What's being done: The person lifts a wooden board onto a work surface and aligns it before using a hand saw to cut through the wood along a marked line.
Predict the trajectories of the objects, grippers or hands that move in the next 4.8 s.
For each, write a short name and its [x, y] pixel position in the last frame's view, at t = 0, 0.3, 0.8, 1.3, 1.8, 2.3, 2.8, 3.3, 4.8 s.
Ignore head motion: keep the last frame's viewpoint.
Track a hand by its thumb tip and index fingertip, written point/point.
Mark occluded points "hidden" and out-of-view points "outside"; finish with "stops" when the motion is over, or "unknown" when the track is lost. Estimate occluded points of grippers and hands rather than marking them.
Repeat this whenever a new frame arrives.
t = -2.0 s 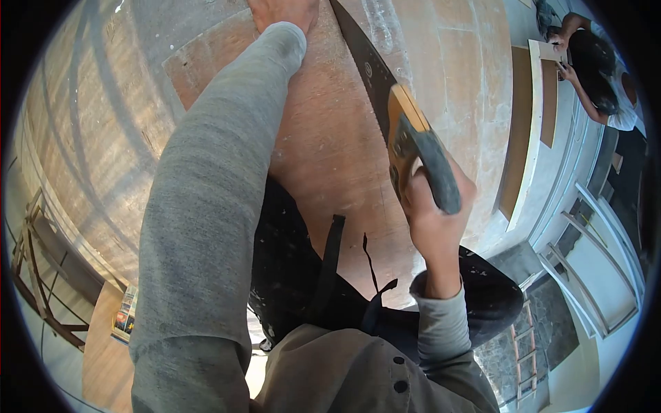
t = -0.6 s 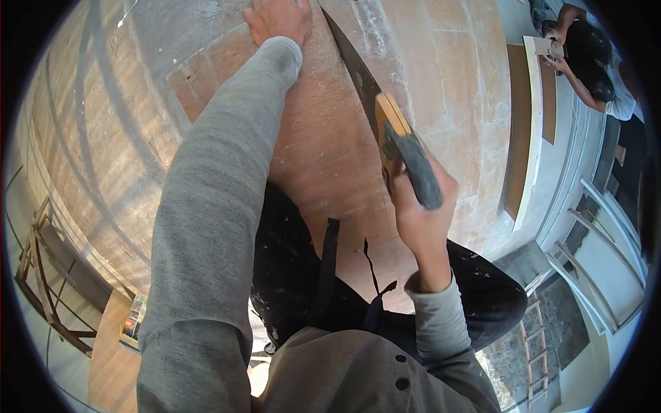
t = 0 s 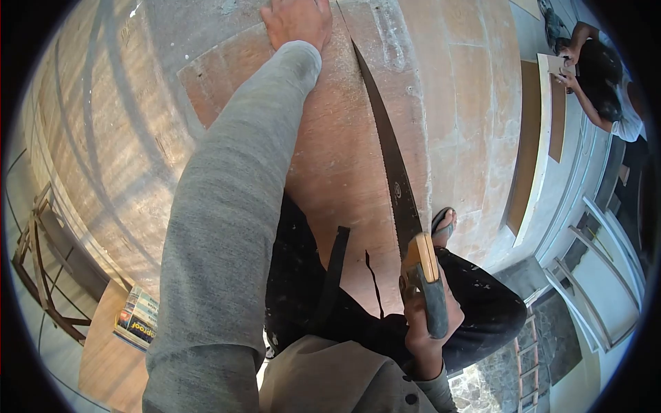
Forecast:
hand saw with orange and grey handle: [407, 217] [395, 191] [393, 150] [398, 197] [397, 189] [397, 161] [409, 247] [403, 168] [398, 170]
right hand: [418, 281]/[431, 246] [409, 262]/[414, 225] [409, 233]/[412, 201] [406, 274]/[416, 238] [416, 265]/[420, 227] [409, 241]/[415, 211] [415, 313]/[429, 282] [403, 249]/[408, 217] [410, 245]/[422, 203]

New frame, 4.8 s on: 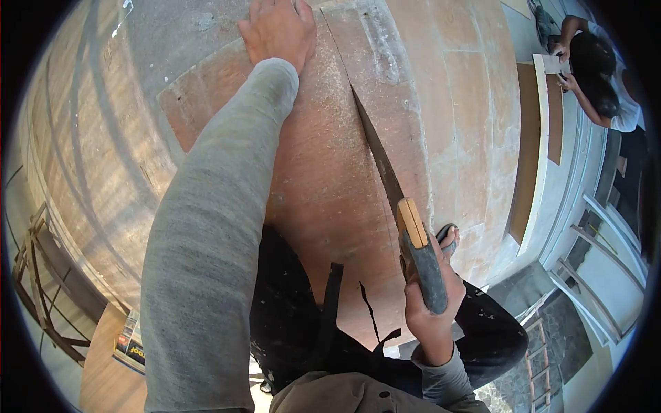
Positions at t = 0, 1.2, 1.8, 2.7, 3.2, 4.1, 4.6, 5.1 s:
hand saw with orange and grey handle: [398, 196] [420, 294] [405, 233] [409, 260] [406, 230] [403, 224] [399, 250] [405, 268]
left hand: outside [327, 139]/[304, 101] unknown
right hand: [414, 278]/[426, 232] [429, 351]/[442, 318] [412, 305]/[420, 273] [418, 324]/[426, 288] [418, 298]/[418, 274] [416, 291]/[413, 276] [407, 319]/[411, 293] [415, 325]/[424, 293]

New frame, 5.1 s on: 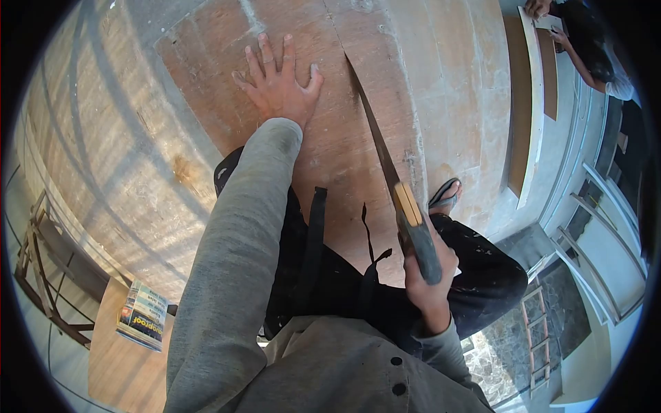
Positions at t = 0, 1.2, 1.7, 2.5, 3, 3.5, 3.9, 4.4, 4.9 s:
hand saw with orange and grey handle: [393, 178] [398, 174] [402, 202] [392, 150] [405, 219] [389, 148] [396, 181] [409, 245] [392, 179]
right hand: [408, 243]/[414, 205] [414, 247]/[417, 217] [419, 265]/[422, 231] [407, 223]/[405, 189] [418, 268]/[425, 230] [405, 235]/[406, 204] [409, 249]/[410, 224] [420, 306]/[427, 273] [397, 241]/[405, 218]

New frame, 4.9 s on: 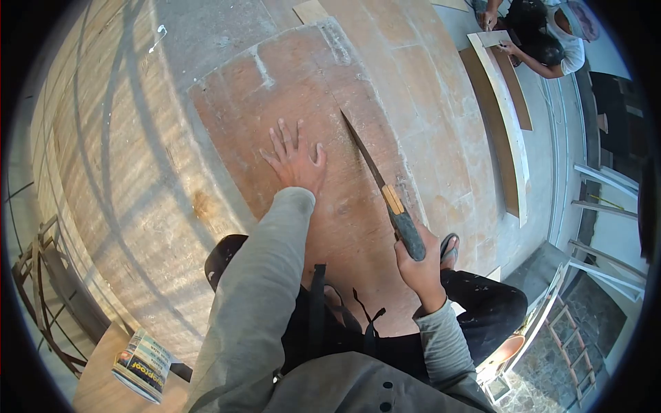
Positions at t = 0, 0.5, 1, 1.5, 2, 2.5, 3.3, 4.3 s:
hand saw with orange and grey handle: [383, 186] [396, 189] [390, 178] [394, 193] [415, 247] [394, 201] [386, 183] [382, 186]
left hand: [320, 147]/[301, 120] [327, 177]/[311, 147] [327, 176]/[312, 146] [326, 170]/[308, 142] [330, 169]/[312, 142] unknown
right hand: [399, 242]/[402, 218] [424, 244]/[420, 208] [421, 232]/[415, 198] [424, 251]/[419, 224] [438, 310]/[441, 272] [419, 259]/[416, 228] [407, 237]/[403, 206] [418, 262]/[415, 232]

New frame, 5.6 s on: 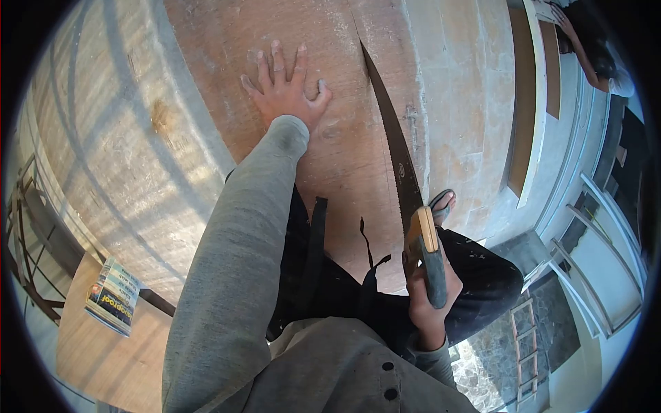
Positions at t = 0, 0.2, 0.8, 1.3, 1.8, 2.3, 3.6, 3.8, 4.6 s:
hand saw with orange and grey handle: [410, 196] [402, 124] [407, 165] [415, 174] [415, 219] [410, 164] [414, 220] [400, 160] [412, 223]
right hand: [421, 263]/[433, 221] [414, 201]/[410, 187] [421, 240]/[425, 202] [426, 249]/[430, 212] [427, 286]/[435, 247] [426, 233]/[424, 233] [425, 289]/[434, 250] [407, 232]/[410, 211] [421, 281]/[432, 245]

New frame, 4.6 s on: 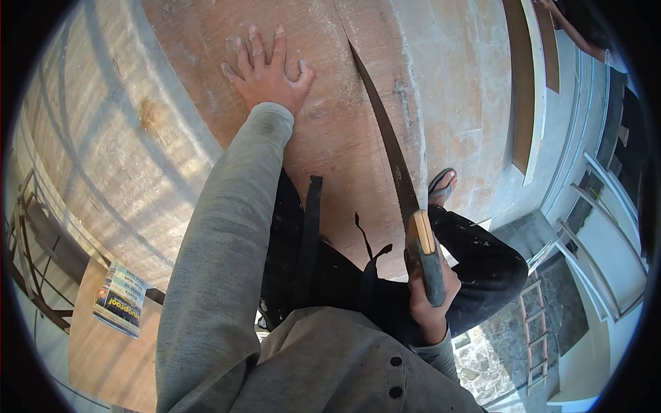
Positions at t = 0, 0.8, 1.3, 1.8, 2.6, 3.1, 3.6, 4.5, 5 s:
hand saw with orange and grey handle: [408, 201] [392, 154] [395, 148] [384, 105] [384, 111] [386, 108] [418, 212] [394, 143] [409, 188]
left hand: [302, 63]/[285, 28] [304, 62]/[284, 27] [304, 59]/[281, 25] [303, 56]/[283, 22] [341, 124]/[298, 82] [336, 171]/[304, 94] [338, 180]/[307, 105] unknown
right hand: [421, 264]/[430, 224] [408, 226]/[408, 196] [412, 224]/[414, 184] [396, 162]/[398, 150] [387, 161]/[394, 137] [394, 158]/[399, 133] [424, 278]/[433, 240] [409, 214]/[407, 185] [425, 261]/[420, 239]

